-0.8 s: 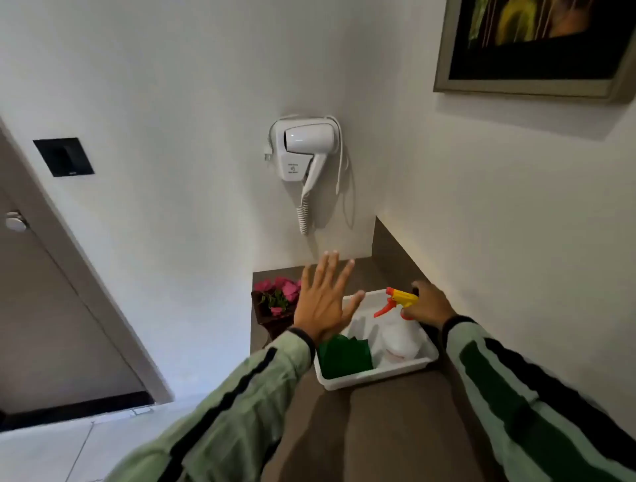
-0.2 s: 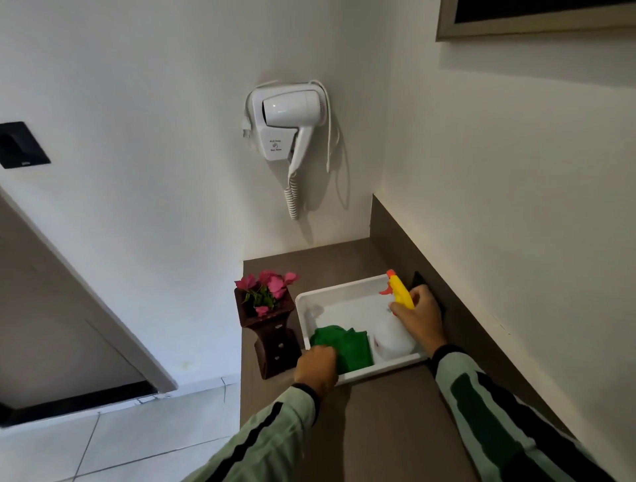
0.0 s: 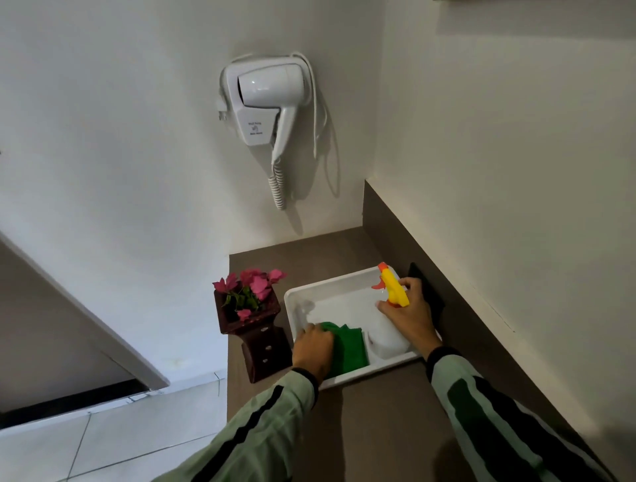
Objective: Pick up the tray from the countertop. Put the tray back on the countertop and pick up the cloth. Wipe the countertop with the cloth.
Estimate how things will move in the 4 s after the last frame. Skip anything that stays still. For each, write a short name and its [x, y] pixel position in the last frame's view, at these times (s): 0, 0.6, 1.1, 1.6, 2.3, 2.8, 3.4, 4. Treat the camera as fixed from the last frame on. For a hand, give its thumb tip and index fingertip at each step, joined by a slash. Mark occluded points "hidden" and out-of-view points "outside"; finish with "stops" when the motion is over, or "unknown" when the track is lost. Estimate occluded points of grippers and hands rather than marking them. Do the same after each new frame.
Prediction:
green cloth: [343, 349] [347, 343] [290, 401] [189, 398] [181, 400] [193, 403] [210, 401] [246, 421]
white spray bottle with yellow nozzle: [390, 320] [392, 316] [368, 347] [352, 411] [363, 404] [392, 325] stops
left hand: [323, 344]/[325, 334] [347, 346]/[332, 326] [278, 397]/[281, 376] [182, 402]/[182, 382] [172, 404]/[172, 383] [186, 409]/[184, 384] [192, 420]/[203, 386] [228, 417]/[232, 390]
right hand: [378, 307]/[395, 288] [379, 287]/[374, 274] [345, 314]/[322, 278] [302, 365]/[302, 373] [319, 345]/[321, 362] [381, 297]/[394, 302] [264, 384]/[278, 400] [244, 423]/[240, 405]

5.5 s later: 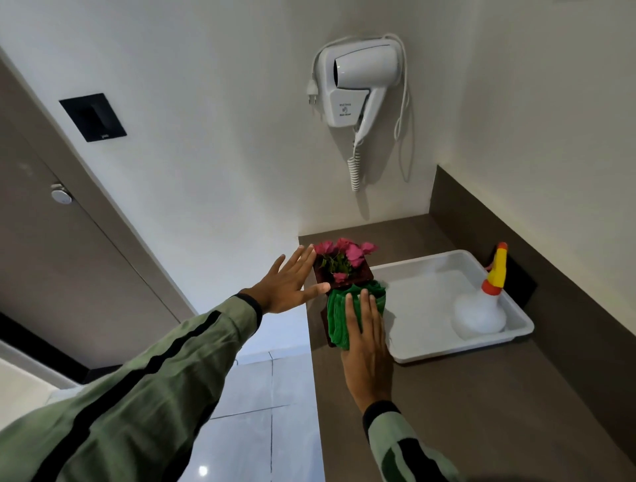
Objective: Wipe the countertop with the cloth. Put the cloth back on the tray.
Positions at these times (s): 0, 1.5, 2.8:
green cloth: [353, 310] [352, 345] [424, 313]
left hand: [326, 287]/[314, 250] [323, 280]/[315, 245] [411, 341]/[404, 327]
right hand: [345, 346]/[352, 295] [344, 361]/[334, 335] [440, 327]/[437, 317]

